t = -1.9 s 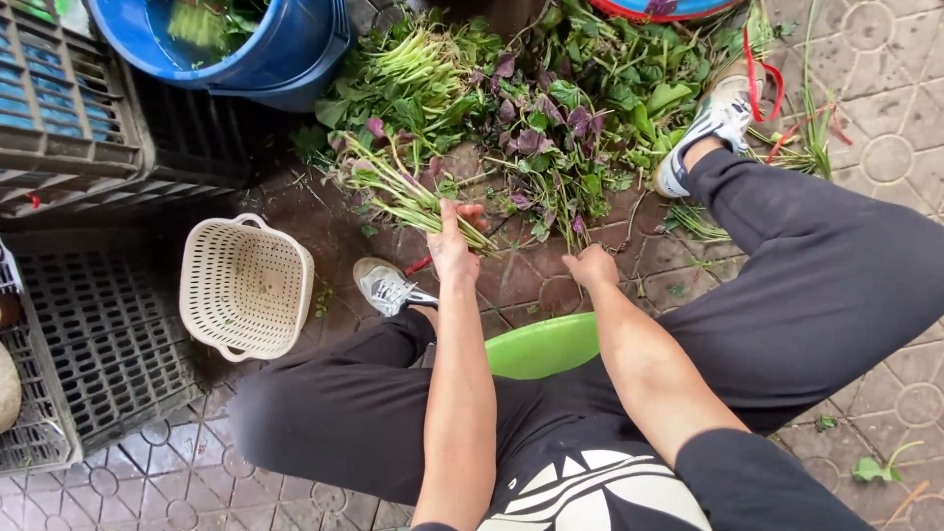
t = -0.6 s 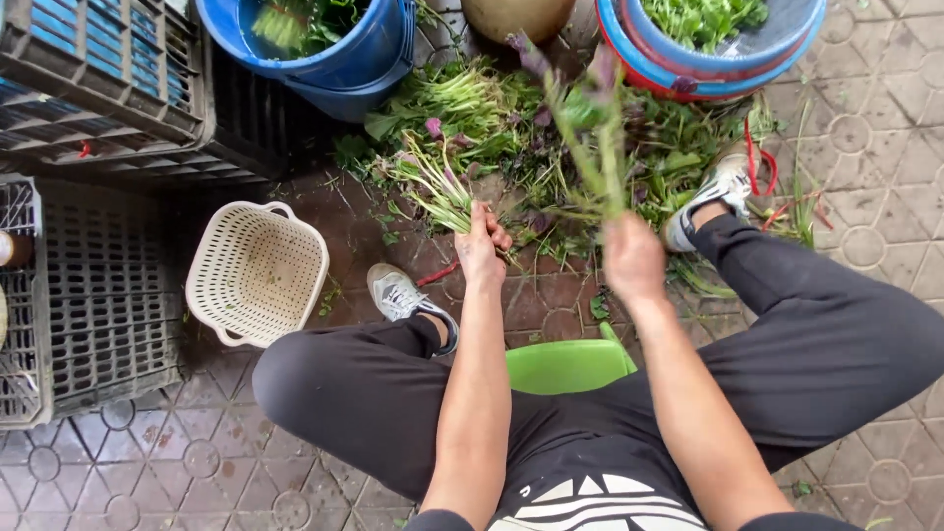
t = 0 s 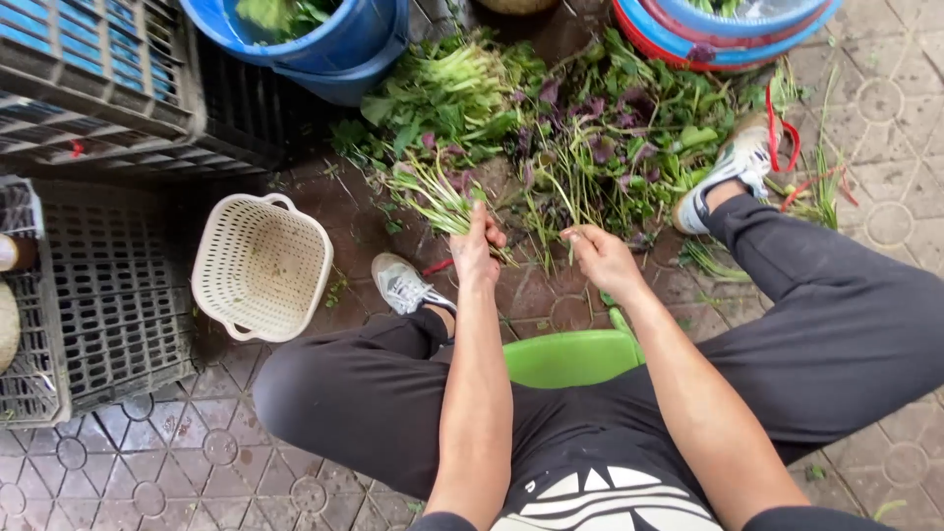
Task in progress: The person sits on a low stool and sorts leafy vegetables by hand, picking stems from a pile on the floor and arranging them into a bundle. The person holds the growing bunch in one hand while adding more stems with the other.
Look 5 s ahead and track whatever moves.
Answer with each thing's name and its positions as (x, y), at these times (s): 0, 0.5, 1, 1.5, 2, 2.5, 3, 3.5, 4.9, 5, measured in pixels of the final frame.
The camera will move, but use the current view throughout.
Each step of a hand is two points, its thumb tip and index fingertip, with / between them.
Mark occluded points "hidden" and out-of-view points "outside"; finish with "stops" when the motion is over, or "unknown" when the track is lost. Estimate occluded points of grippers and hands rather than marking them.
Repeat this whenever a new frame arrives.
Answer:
bundle of purple-leaf stems: (443, 199) (489, 214) (436, 188) (468, 159) (495, 131) (477, 140) (479, 155) (477, 155) (456, 153) (450, 152)
pile of mixed green and purple stems: (612, 133) (612, 133) (612, 133) (653, 147) (645, 156) stops
tangled clump of leafy stems: hidden hidden (585, 157) (698, 137) (862, 114) (692, 164) hidden hidden hidden hidden
purple-leaf sprig: hidden hidden hidden hidden hidden hidden (663, 186) (602, 119) hidden hidden
left hand: (478, 204)/(483, 216) (526, 227)/(519, 237) (475, 190)/(483, 204) (508, 169)/(526, 185) (534, 154)/(546, 168) (513, 155)/(528, 170) (509, 172)/(518, 191) (510, 175)/(518, 191) (502, 178)/(494, 181) (501, 182)/(495, 188)
right hand: (577, 238)/(566, 236) (526, 255)/(520, 248) (570, 220)/(601, 210) (699, 189)/(691, 210) (923, 164)/(922, 149) (589, 287)/(589, 258) (612, 215)/(646, 225) (576, 192)/(580, 181) (506, 208)/(508, 184) (506, 212)/(509, 189)

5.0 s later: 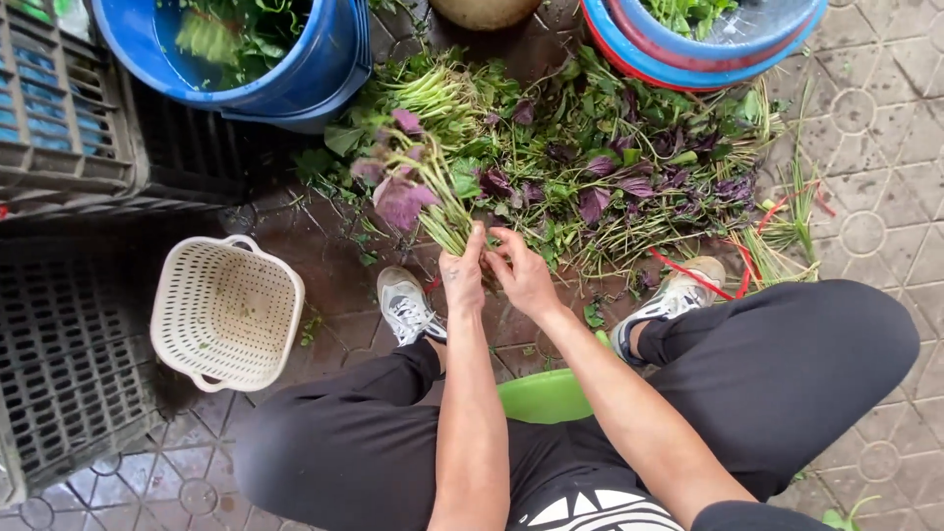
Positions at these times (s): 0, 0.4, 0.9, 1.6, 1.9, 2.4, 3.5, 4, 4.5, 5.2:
bundle of purple-leaf stems: (425, 192) (375, 198) (429, 184) (437, 180) (387, 208) (463, 176) (445, 199) (520, 184) (521, 189) (467, 191)
purple-leaf sprig: (608, 184) (603, 170) (646, 122) hidden hidden hidden hidden hidden hidden hidden
purple-leaf sprig: hidden hidden hidden hidden (512, 194) (604, 150) hidden hidden hidden hidden
left hand: (482, 222)/(475, 227) (433, 214)/(448, 208) (480, 211)/(486, 227) (482, 224)/(480, 217) (434, 219)/(437, 221) (525, 213)/(515, 221) (483, 226)/(480, 224) (543, 229)/(533, 222) (532, 228)/(529, 222) (495, 218)/(492, 216)
right hand: (488, 254)/(490, 229) (582, 189)/(579, 196) (653, 141)/(646, 156) (542, 174)/(548, 180) (549, 211)/(551, 207) (642, 220)/(638, 219) (518, 209)/(522, 204) (539, 219)/(538, 213) (622, 222)/(632, 239) (606, 247)/(605, 252)

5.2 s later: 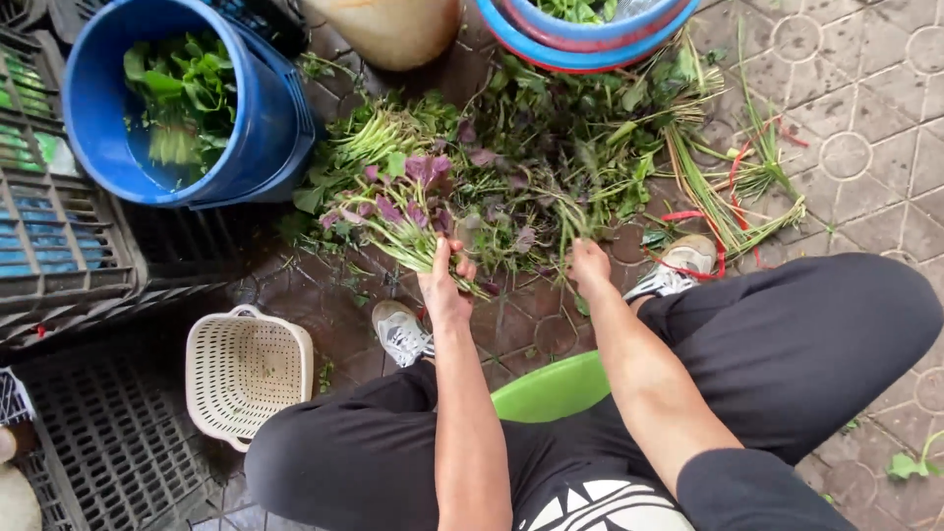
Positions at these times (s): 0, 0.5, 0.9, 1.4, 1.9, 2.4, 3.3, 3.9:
bundle of purple-leaf stems: (409, 221) (411, 219) (416, 224) (420, 226) (429, 214) (417, 221) (472, 240) (473, 246)
handful of leafy stems: hidden (584, 222) (578, 217) (574, 206) (589, 119) (619, 128) hidden hidden
left hand: (440, 239)/(439, 237) (451, 234)/(445, 230) (455, 238)/(448, 235) (459, 240)/(451, 238) (463, 226)/(473, 229) (449, 226)/(457, 226) (503, 271)/(495, 271) (507, 268)/(512, 267)
right hand: (576, 238)/(579, 242) (644, 222)/(673, 215) (595, 236)/(603, 233) (589, 227)/(599, 219) (645, 122)/(669, 119) (661, 124)/(675, 141) (505, 291)/(502, 265) (547, 226)/(561, 222)

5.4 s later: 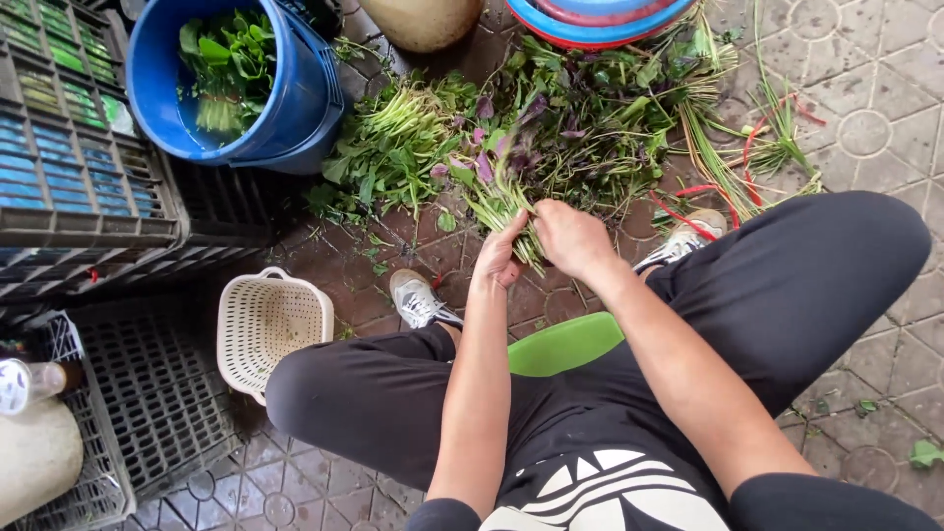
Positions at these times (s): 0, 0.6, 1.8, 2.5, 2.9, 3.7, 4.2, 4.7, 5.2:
bundle of purple-leaf stems: (497, 192) (458, 176) (390, 170) (387, 171) (380, 178) (384, 176) (387, 166) (441, 165) (388, 165)
left hand: (516, 216)/(517, 211) (478, 177)/(487, 183) (439, 165)/(439, 165) (432, 172)/(431, 169) (431, 176)/(429, 174) (434, 182)/(431, 178) (447, 169)/(442, 168) (494, 172)/(490, 176) (449, 179)/(444, 180)
right hand: (533, 224)/(534, 214) (515, 218)/(510, 233) (624, 118)/(624, 94) (652, 147)/(649, 141) (574, 147)/(574, 144) (592, 176)/(595, 175) (615, 121)/(608, 115) (572, 226)/(560, 201) (638, 155)/(652, 148)

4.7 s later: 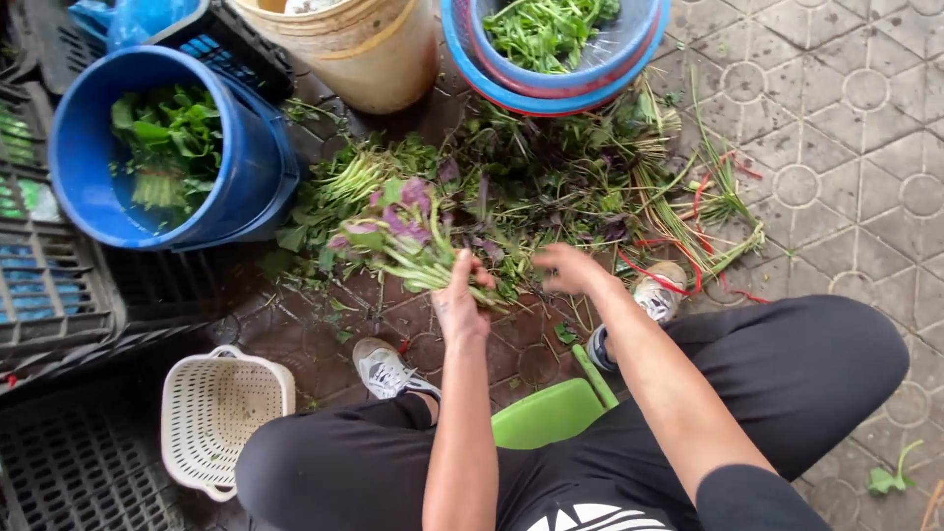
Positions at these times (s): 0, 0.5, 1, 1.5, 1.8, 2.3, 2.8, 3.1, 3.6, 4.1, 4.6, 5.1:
bundle of purple-leaf stems: (409, 246) (352, 247) (376, 230) (322, 265) (333, 271) (337, 266) (278, 266) (206, 291) (101, 331) (103, 324) (119, 298) (322, 213)
knife with wooden handle: hidden (462, 275) hidden hidden hidden hidden hidden (432, 327) (443, 334) (355, 333) (355, 333) (398, 319)
left hand: (464, 251)/(460, 255) (417, 257)/(412, 258) (445, 242)/(440, 241) (390, 261)/(387, 259) (391, 265)/(388, 264) (405, 267)/(400, 261) (343, 278)/(348, 272) (248, 293)/(262, 288) (127, 322)/(139, 312) (125, 330)/(136, 316) (172, 311)/(177, 300) (400, 242)/(390, 232)
right hand: (542, 286)/(529, 261) (600, 207)/(612, 199) (658, 139)/(647, 139) (562, 170)/(552, 144) (488, 137)/(500, 109) (518, 85)/(521, 80) (577, 180)/(578, 169) (462, 312)/(474, 335) (482, 317)/(494, 310) (450, 211)/(449, 206) (449, 185)/(453, 184) (420, 240)/(399, 218)

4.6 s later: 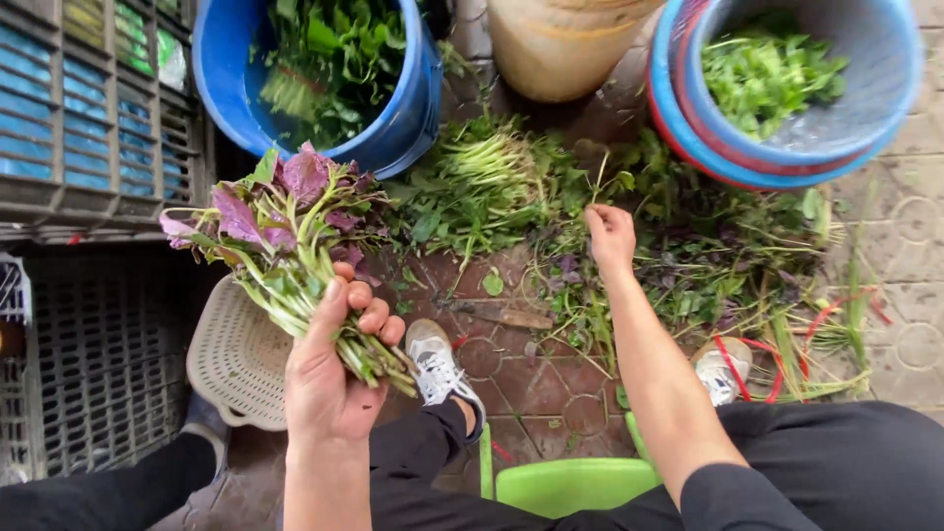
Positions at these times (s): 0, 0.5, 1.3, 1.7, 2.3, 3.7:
bundle of purple-leaf stems: (292, 251) (517, 228) (242, 281) (169, 294) (258, 241) (670, 173)
knife with wooden handle: (501, 313) (498, 314) (496, 314) (593, 260) (690, 274) hidden
pile of mixed green and purple stems: (686, 251) (686, 251) (686, 251) (686, 251) (735, 261) (648, 292)
left hand: (340, 286)/(345, 272) (590, 293)/(571, 272) (304, 298)/(320, 285) (208, 321)/(206, 312) (279, 278)/(278, 270) (624, 450)/(603, 377)
right hand: (590, 211)/(589, 209) (614, 301)/(599, 267) (529, 335)/(530, 313) (582, 305)/(584, 312) (680, 288)/(685, 292) (659, 258)/(657, 250)

